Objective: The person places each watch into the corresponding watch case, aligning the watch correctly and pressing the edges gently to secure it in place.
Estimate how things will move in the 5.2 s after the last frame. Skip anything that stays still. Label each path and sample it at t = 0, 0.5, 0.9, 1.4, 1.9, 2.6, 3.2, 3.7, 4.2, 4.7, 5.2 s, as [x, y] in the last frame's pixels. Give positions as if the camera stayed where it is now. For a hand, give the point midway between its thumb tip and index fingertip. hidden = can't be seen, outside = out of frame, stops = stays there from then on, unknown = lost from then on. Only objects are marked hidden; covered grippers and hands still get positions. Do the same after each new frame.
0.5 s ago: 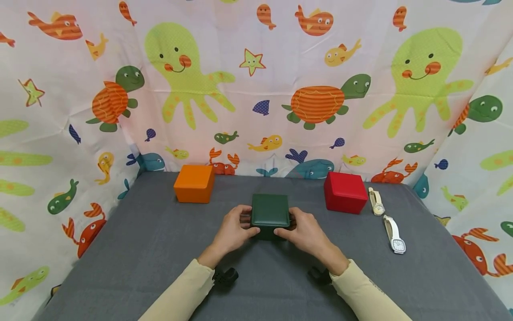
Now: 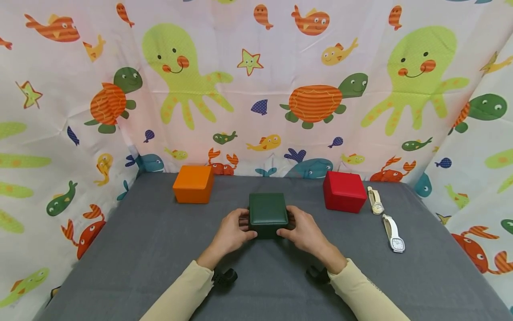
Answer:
right hand: [282, 219] [279, 220] [277, 217] [279, 218] [277, 218] [277, 217] [279, 223] [279, 218] [281, 212] [281, 200] [281, 188]

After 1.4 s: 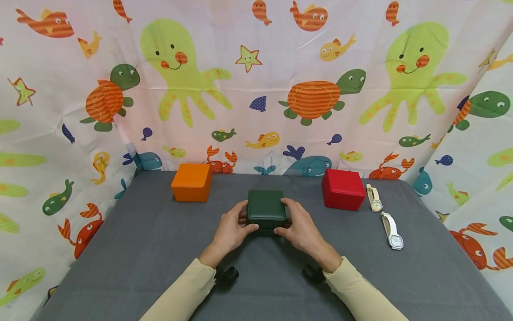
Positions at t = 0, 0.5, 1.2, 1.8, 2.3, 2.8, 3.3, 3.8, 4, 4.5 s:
dark green watch box: [266, 212] [266, 211] [265, 211] [265, 212] [266, 210] [267, 209] [267, 208] [266, 205] stops
right hand: [278, 215] [276, 215] [277, 214] [279, 220] [279, 215] [280, 209] [281, 197] [280, 185] [280, 179] [280, 173]

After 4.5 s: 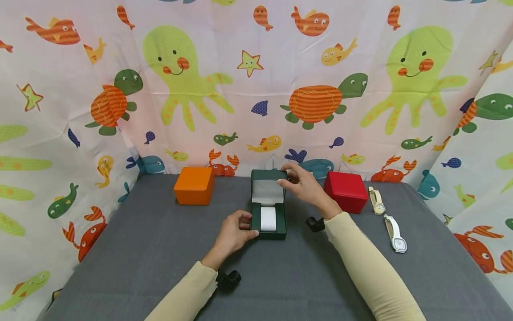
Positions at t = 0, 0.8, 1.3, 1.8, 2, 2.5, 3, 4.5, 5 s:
white square-faced watch: [398, 242] [398, 242] [398, 242] [398, 242] [398, 242] [392, 237] [393, 239] [379, 242] [347, 239]
left hand: [257, 224] [257, 224] [260, 216] [269, 217] [270, 217] [270, 216] [271, 217] [271, 212] [273, 217]
right hand: [281, 176] [286, 175] [314, 191] [353, 211] [367, 217] [390, 228] [392, 234] [380, 235] [348, 232]

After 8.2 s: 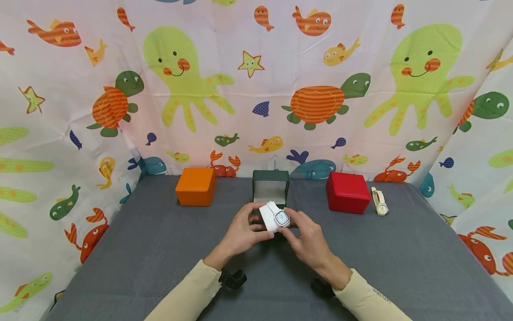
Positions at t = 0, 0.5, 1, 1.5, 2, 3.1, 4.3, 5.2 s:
white watch cushion: [269, 218] [269, 217] [271, 224] [272, 228] [274, 230] [277, 230] [275, 231] [276, 227]
white square-faced watch: [281, 218] [281, 218] [281, 229] [282, 234] [279, 235] [278, 233] [279, 228] [277, 221]
left hand: [271, 218] [272, 217] [272, 222] [274, 226] [275, 228] [277, 226] stops
right hand: [283, 220] [282, 220] [283, 226] [284, 229] [280, 231] [280, 229] stops

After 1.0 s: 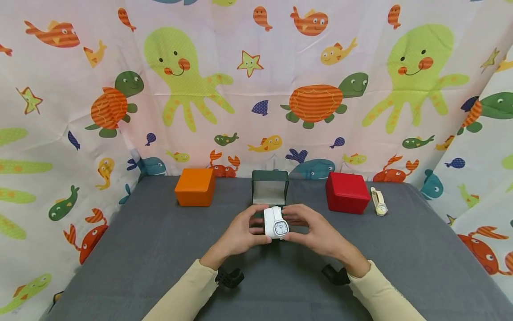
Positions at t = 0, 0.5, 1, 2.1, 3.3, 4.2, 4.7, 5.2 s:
white square-faced watch: [281, 227] [282, 232] [279, 233] [278, 232] [279, 226] [277, 220] [273, 212] [269, 210]
right hand: [283, 224] [284, 227] [280, 229] [280, 227] [280, 227] [282, 224] [278, 216] [275, 214]

